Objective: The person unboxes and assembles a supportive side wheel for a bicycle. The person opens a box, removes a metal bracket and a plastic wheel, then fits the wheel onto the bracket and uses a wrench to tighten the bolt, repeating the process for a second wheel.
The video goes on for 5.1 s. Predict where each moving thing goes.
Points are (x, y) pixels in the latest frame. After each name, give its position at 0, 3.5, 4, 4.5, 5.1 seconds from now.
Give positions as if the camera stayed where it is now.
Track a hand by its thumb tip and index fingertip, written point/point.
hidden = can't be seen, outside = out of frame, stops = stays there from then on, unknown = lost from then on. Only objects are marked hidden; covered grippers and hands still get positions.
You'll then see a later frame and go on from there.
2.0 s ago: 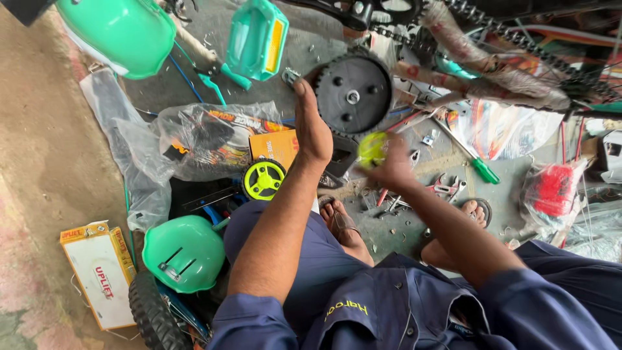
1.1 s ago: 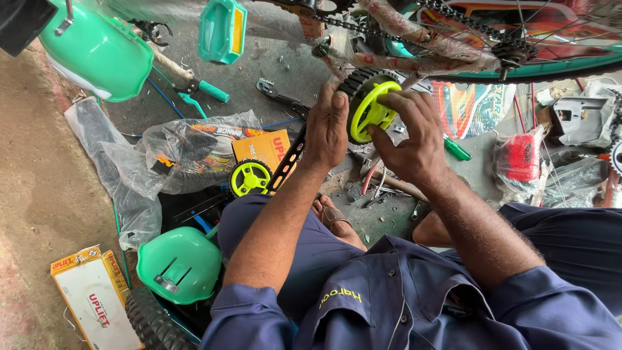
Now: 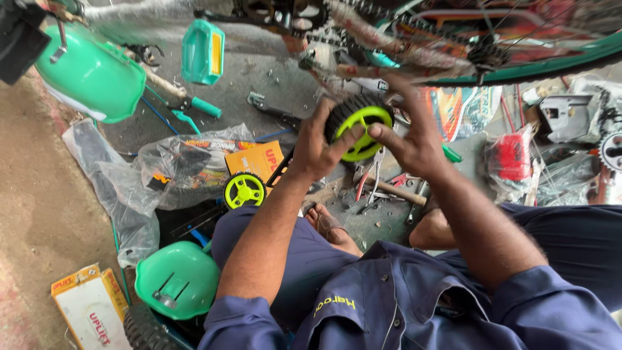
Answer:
black training wheel with metal bracket: (359, 127) (310, 113) (340, 118) (340, 105) (351, 143)
neon yellow hub cap: (363, 133) (308, 111) (340, 121) (338, 108) (351, 145)
left hand: (360, 130)/(346, 115) (301, 106)/(292, 99) (347, 129)/(328, 113) (344, 115)/(327, 103) (353, 134)/(335, 126)

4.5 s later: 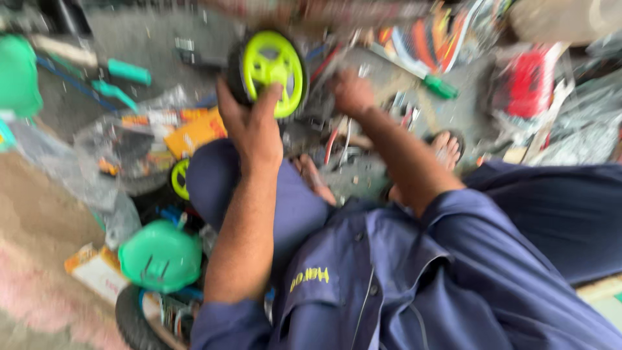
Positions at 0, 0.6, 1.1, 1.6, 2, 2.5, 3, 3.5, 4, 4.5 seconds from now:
black training wheel with metal bracket: (268, 72) (310, 105) (314, 108) stops
neon yellow hub cap: (272, 73) (314, 105) (315, 111) stops
left hand: (275, 86)/(252, 72) (308, 93)/(286, 83) (305, 93)/(283, 79) (309, 94)/(287, 81) (309, 94)/(288, 82) (311, 97)/(290, 84) stops
right hand: (339, 97)/(333, 86) (383, 46)/(386, 37) (409, 4)/outside outside/(414, 1) outside/(411, 11) outside/(402, 19) outside/(419, 15) outside/(404, 15) outside/(407, 15) (374, 28)/(404, 13)

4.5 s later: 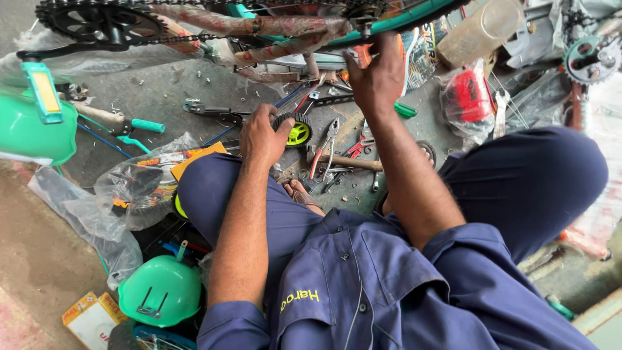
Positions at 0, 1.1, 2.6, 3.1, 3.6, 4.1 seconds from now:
small metal axle nut: (366, 27) (359, 27) hidden hidden hidden (390, 42)
slim silver wrench: (376, 175) (376, 175) (376, 175) (376, 175) (376, 175) (409, 123)
right hand: (335, 61)/(357, 48) (358, 30)/(353, 43) (351, 106)/(358, 113) (356, 152)/(367, 149) (374, 145)/(380, 145) (407, 130)/(405, 119)

